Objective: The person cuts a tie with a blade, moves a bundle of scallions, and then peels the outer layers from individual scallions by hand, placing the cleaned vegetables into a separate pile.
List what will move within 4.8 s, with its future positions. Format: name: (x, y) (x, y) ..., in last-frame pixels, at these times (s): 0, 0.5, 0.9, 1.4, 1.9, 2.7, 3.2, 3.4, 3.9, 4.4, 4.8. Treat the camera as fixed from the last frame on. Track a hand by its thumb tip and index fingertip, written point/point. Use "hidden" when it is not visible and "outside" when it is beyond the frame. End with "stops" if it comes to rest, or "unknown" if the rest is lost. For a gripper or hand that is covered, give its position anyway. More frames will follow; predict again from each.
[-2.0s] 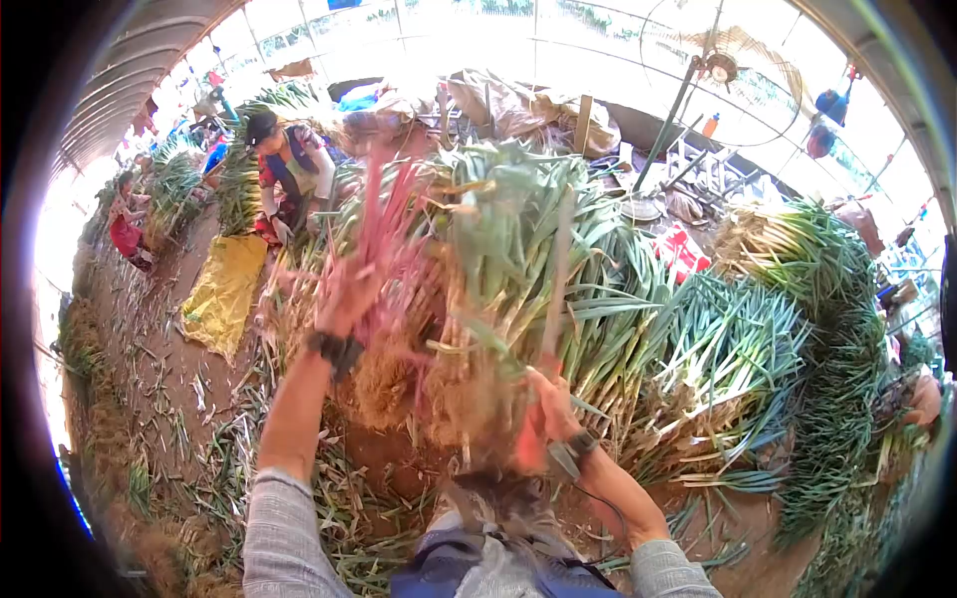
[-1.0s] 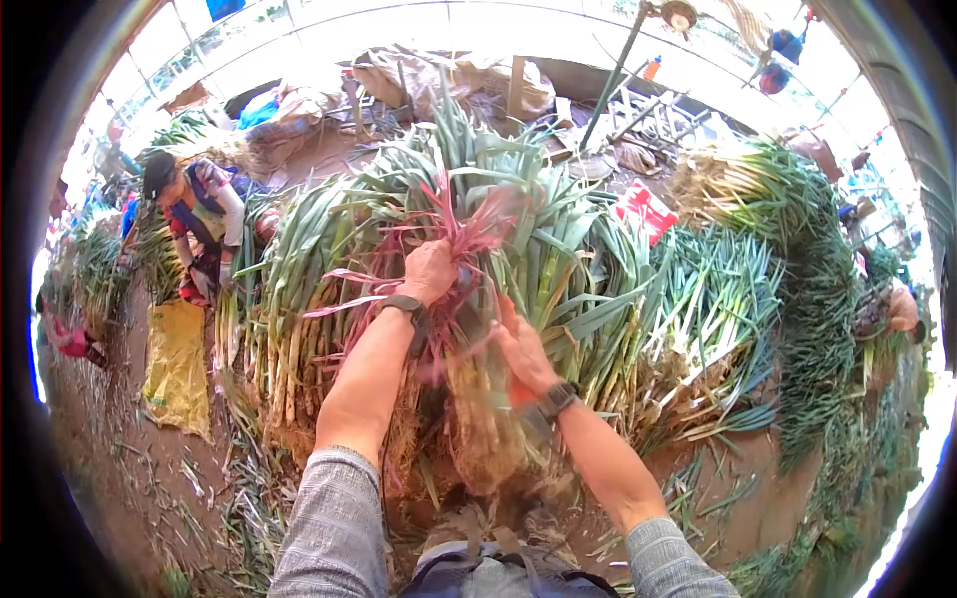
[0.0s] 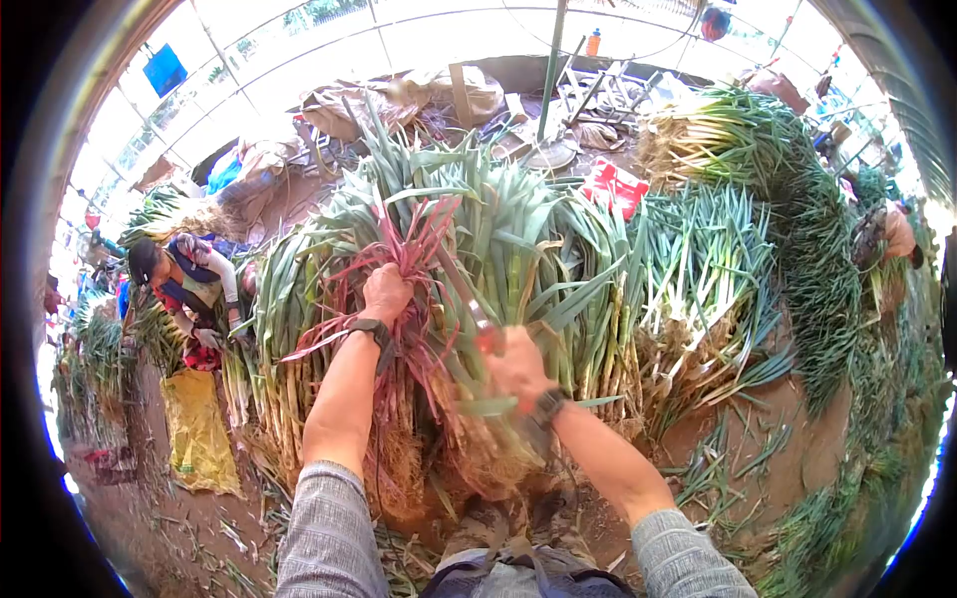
bunch of pink plastic ties: (395, 277) (391, 279) (296, 307) (389, 410) (419, 407) (389, 433) (590, 535) (637, 569) outside outside outside
long knife with orange handle: (471, 302) (494, 390) (547, 424) (540, 474) (523, 463) (578, 523) outside outside outside hidden hidden
left hand: (407, 275)/(396, 273) (401, 270)/(392, 271) (260, 253)/(235, 226) (427, 411)/(425, 399) (440, 417)/(433, 414) (390, 417)/(391, 420) (607, 522)/(610, 512) (638, 571)/(642, 564) outside outside outside
right hand: (486, 354)/(495, 336) (521, 426)/(527, 410) (580, 503)/(583, 485) (571, 514)/(570, 504) (554, 506)/(555, 492) (584, 575)/(588, 562) outside outside outside outside outside

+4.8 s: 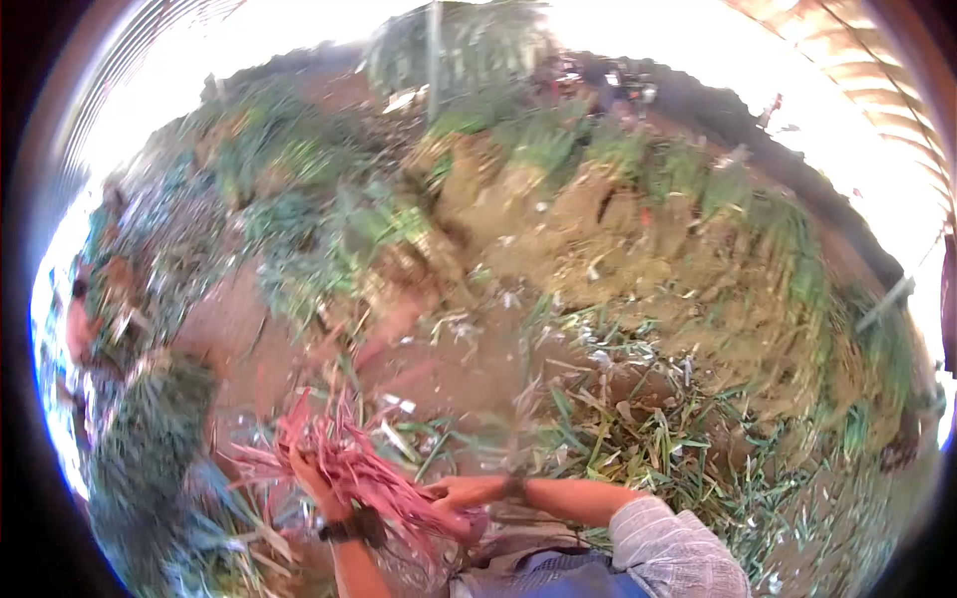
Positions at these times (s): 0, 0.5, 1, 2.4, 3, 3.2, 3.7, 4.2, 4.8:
bunch of pink plastic ties: (351, 471) (371, 562) outside outside (209, 596) (213, 579) outside hidden hidden
left hand: (299, 437)/(314, 436) (373, 565)/(373, 557) outside outside outside outside outside outside outside
right hand: (432, 506)/(417, 501) (335, 549)/(331, 548) outside outside (201, 593)/(198, 582) (211, 577)/(205, 561) outside unknown

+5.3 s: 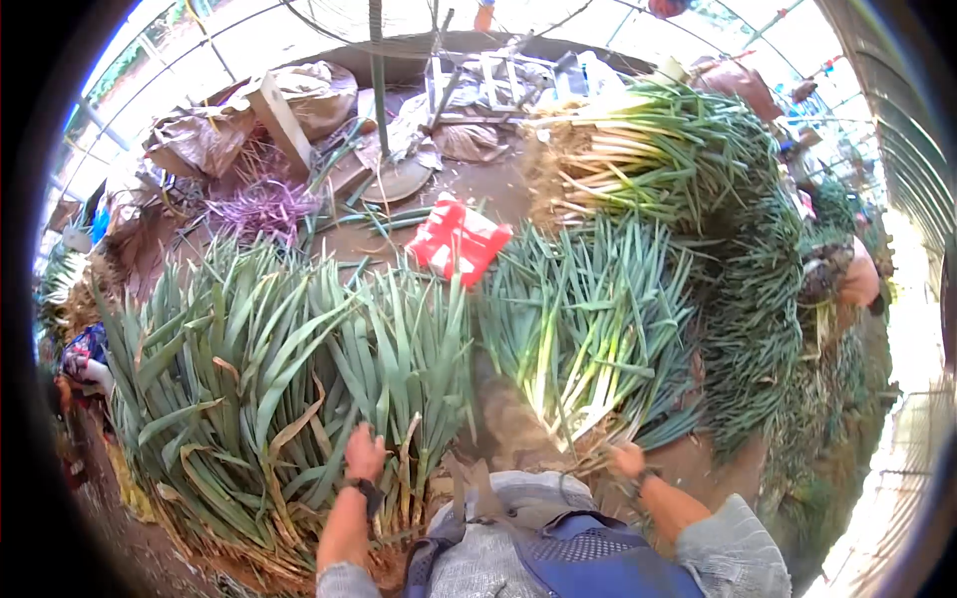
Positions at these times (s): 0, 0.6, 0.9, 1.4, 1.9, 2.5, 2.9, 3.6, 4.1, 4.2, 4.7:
red and white stool: (458, 239) (458, 239) (458, 239) (458, 239) (458, 239) (458, 239) (470, 251) (518, 263) (518, 263) hidden hidden
left hand: (381, 436)/(370, 428) (353, 428)/(343, 413) (354, 429)/(344, 416) (395, 383)/(379, 382) (578, 168)/(572, 171) (582, 216)/(578, 220) (502, 245)/(506, 248) (550, 277)/(550, 284) (559, 269)/(567, 274) (570, 280)/(582, 284) (607, 310)/(597, 329)
right hand: (602, 451)/(601, 458) (511, 347)/(511, 341) (598, 409)/(598, 405) (666, 519)/(669, 520) (671, 380)/(669, 383) (523, 292)/(521, 301) (460, 271)/(459, 281) (466, 267)/(473, 264) (505, 280)/(507, 276) (526, 292)/(531, 294) (588, 345)/(597, 353)

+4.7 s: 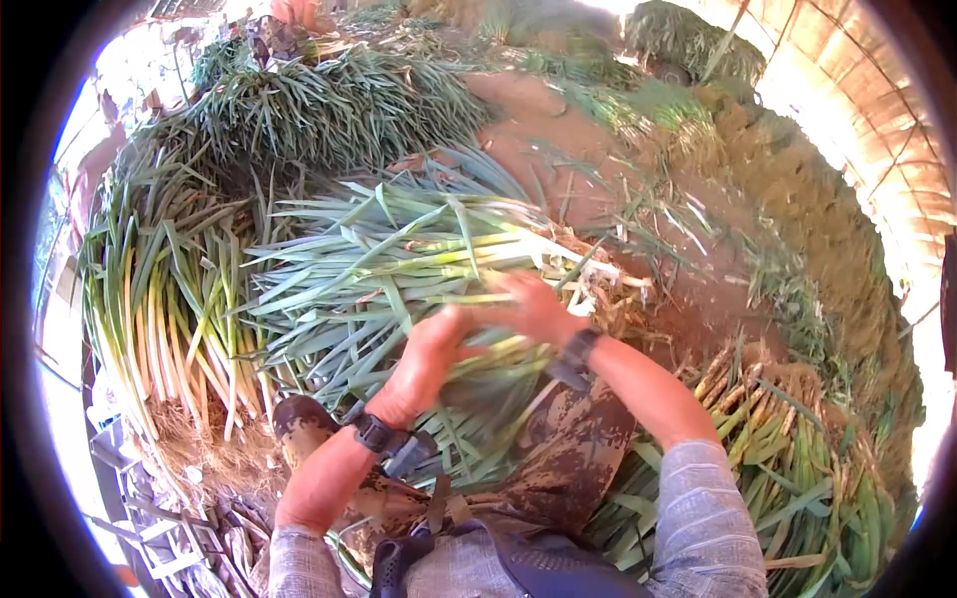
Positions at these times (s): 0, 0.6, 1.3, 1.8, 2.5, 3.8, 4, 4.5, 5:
small bunch of scallions: (464, 262) (468, 256) (440, 282) (453, 315) (483, 132) (411, 332) (412, 336) (384, 321) (354, 284)
left hand: (437, 294)/(474, 300) (416, 321)/(425, 333) (403, 331)/(412, 343) (399, 331)/(406, 340) (410, 380)/(406, 378) (422, 374)/(421, 368) (425, 375)/(424, 376) (335, 297)/(356, 302) (317, 264)/(334, 265)
right hand: (491, 305)/(491, 285) (542, 251)/(541, 236) (478, 245)/(470, 231) (503, 295)/(501, 280) (604, 96)/(610, 80) (401, 343)/(409, 336) (384, 256)/(384, 264) (396, 339)/(399, 319) (600, 289)/(604, 272)

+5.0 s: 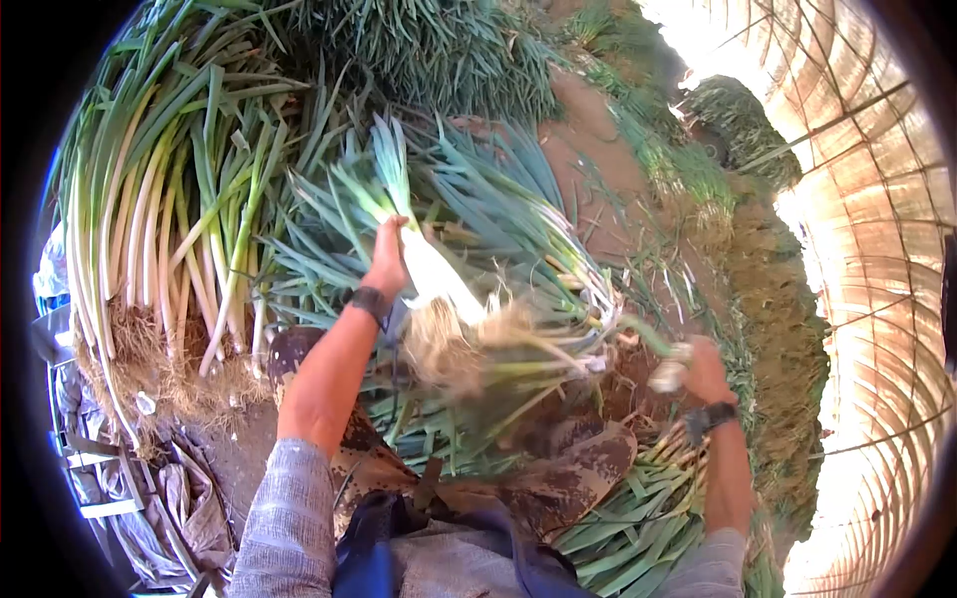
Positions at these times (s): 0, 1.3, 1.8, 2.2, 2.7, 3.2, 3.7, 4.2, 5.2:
small bunch of scallions: (410, 239) (406, 256) (400, 294) (413, 300) (409, 314) (112, 84) (82, 218) (80, 244) (80, 244)
small bunch of scallions: hidden hidden hidden hidden hidden hidden hidden (481, 325) (484, 366)
left hand: (403, 211)/(422, 221) (432, 256)/(410, 256) (416, 277)/(427, 292) (429, 308)/(449, 315) (411, 425)/(390, 398) (137, 208)/(124, 170) (67, 235)/(59, 224) (297, 190)/(307, 183) (476, 370)/(469, 377)
right hand: (673, 362)/(678, 349) (464, 446)/(479, 442) (421, 385)/(434, 343) (458, 364)/(459, 338) (444, 300)/(420, 289) (151, 139)/(200, 34) (430, 360)/(433, 337) (571, 368)/(573, 360) (541, 391)/(535, 374)

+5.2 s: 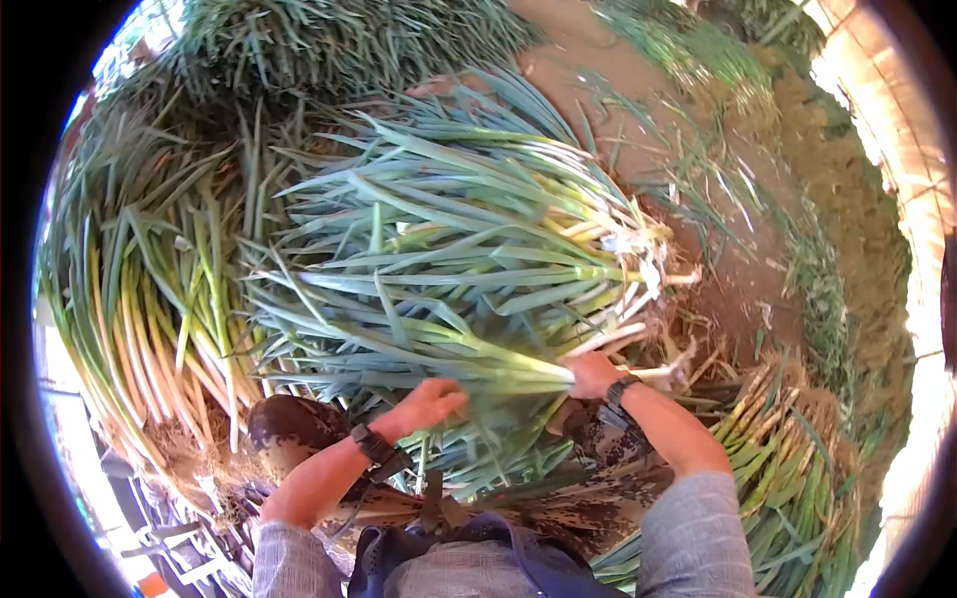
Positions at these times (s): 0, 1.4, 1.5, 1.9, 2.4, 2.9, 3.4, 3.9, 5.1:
small bunch of scallions: (501, 366) (469, 301) (469, 298) (468, 276) (421, 312) (348, 275) (338, 291) (349, 301) (363, 290)
left hand: (465, 394)/(466, 398) (448, 337)/(455, 345) (444, 330)/(448, 342) (410, 305)/(415, 327) (424, 308)/(437, 314) (341, 240)/(356, 247) (358, 241)/(366, 257) (361, 263)/(396, 266) (375, 286)/(381, 290)
right hand: (574, 381)/(565, 360) (470, 362)/(470, 355) (484, 353)/(482, 350) (480, 324)/(483, 318) (440, 396)/(442, 358) (558, 508)/(558, 490) (433, 429)/(443, 415) (461, 392)/(469, 353) (432, 544)/(445, 542)

